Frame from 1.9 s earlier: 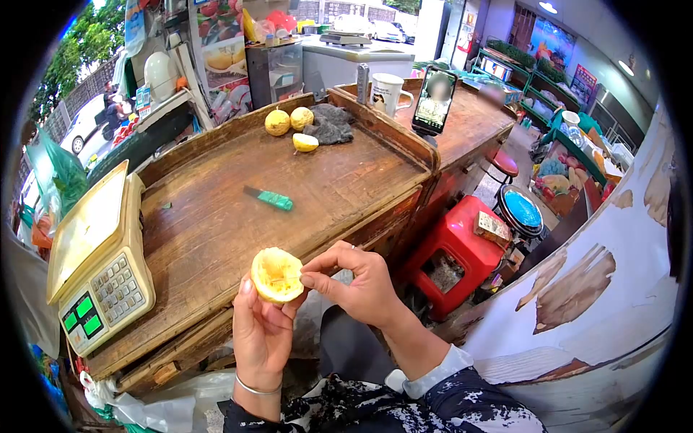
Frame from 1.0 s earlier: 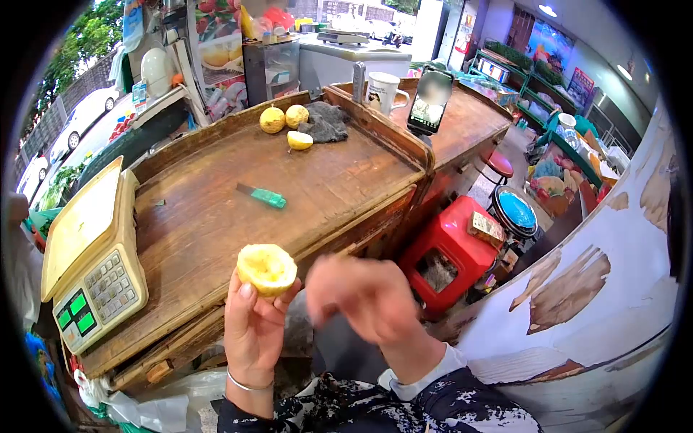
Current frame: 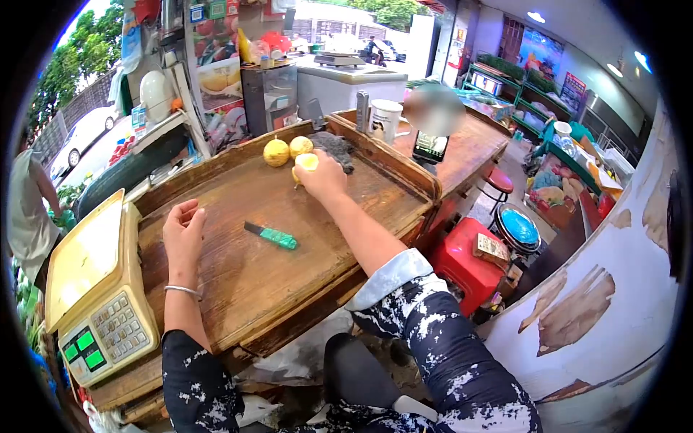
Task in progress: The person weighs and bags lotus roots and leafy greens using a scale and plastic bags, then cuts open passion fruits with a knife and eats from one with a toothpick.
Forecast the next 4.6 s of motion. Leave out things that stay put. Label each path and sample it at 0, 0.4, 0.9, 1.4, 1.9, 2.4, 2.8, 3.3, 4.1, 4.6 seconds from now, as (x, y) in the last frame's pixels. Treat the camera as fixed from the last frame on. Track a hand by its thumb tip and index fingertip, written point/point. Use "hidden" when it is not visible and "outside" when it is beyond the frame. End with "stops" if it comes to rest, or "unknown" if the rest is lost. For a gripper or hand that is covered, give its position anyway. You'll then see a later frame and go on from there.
hollow passion fruit half: (306, 162) (299, 165) (368, 153) (380, 164) (393, 175) stops
hollow passion fruit half: (298, 175) (297, 176) (364, 165) (369, 164) (375, 171) stops
mottled yellow passion fruit with stem: (276, 153) (276, 153) (276, 153) (276, 153) (272, 152) (238, 158) (213, 212) (202, 203) (203, 196) (287, 151)
yellow passion fruit: (301, 147) (301, 147) (301, 147) (301, 147) (301, 147) (301, 147) (301, 147) (267, 139) (209, 223) (200, 213)
left hand: (201, 207)/(197, 199) (209, 212)/(208, 206) (213, 211)/(212, 206) (205, 214)/(203, 209) (211, 216)/(208, 210) (213, 210)/(211, 207) (216, 203)/(213, 202) (201, 198)/(203, 199) (183, 192)/(205, 193) (209, 212)/(190, 201)
right hand: (294, 169)/(316, 152) (289, 184)/(313, 155) (358, 167)/(377, 141) (356, 163)/(379, 141) (269, 162)/(284, 142) (244, 178)/(243, 141) (249, 184)/(249, 152) (268, 150)/(268, 124) (207, 217)/(200, 172) (278, 164)/(292, 138)

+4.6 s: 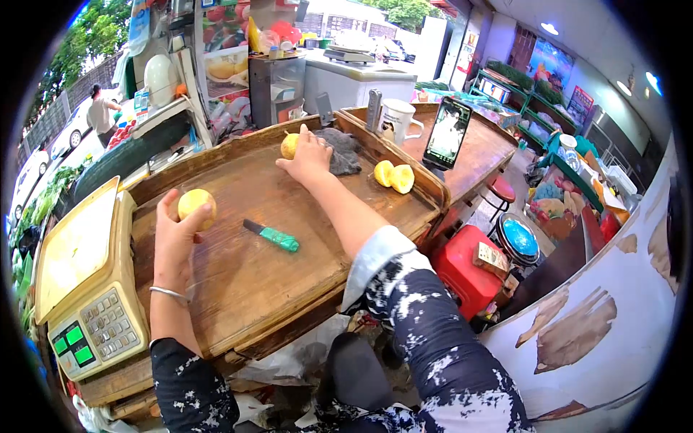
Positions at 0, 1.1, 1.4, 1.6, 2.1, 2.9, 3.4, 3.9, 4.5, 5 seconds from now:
yellow passion fruit: (197, 208) (235, 233) (242, 231) (243, 232) (241, 232) (242, 230) (238, 230) (234, 227) (227, 220) (221, 216)
green-handled knife: (271, 235) (306, 228) (288, 209) (275, 220) (264, 220) (252, 222) (253, 222) (253, 224) (242, 217) (235, 226)
left hand: (206, 207)/(188, 193) (239, 251)/(232, 215) (247, 250)/(234, 215) (249, 252)/(238, 214) (245, 251)/(237, 214) (241, 245)/(232, 215) (240, 240)/(234, 217) (235, 231)/(234, 211) (233, 233)/(224, 203) (222, 221)/(211, 200)
right hand: (282, 158)/(299, 133) (311, 220)/(329, 215) (289, 217)/(306, 207) (275, 223)/(280, 210) (263, 223)/(268, 213) (259, 226)/(270, 219) (255, 228)/(258, 217) (255, 234)/(265, 226) (245, 220)/(251, 214) (238, 228)/(245, 222)

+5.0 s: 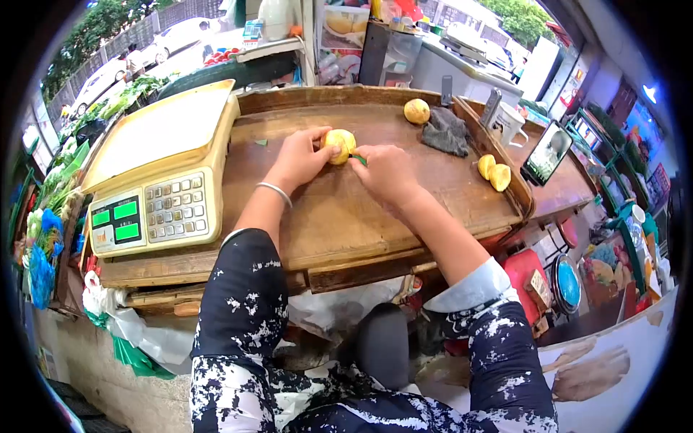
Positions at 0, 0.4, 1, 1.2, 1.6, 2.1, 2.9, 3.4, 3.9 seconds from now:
yellow passion fruit: (338, 146) (335, 142) (326, 140) (326, 138) (317, 136) (329, 142) (346, 144) (348, 128) (357, 119)
green-handled knife: (356, 157) (357, 149) (344, 154) (343, 153) (337, 153) (425, 149) hidden hidden (434, 154)
left hand: (337, 151)/(330, 130) (333, 142)/(333, 125) (321, 132)/(318, 122) (325, 132)/(318, 121) (319, 131)/(307, 121) (333, 154)/(322, 128) (347, 157)/(344, 126) (325, 120)/(333, 109) (317, 109)/(338, 100)
right hand: (353, 162)/(360, 159) (356, 153)/(364, 149) (342, 157)/(347, 152) (339, 157)/(347, 155) (337, 158)/(345, 156) (425, 154)/(432, 145) (356, 141)/(348, 133) (382, 116)/(352, 120) (392, 105)/(354, 104)

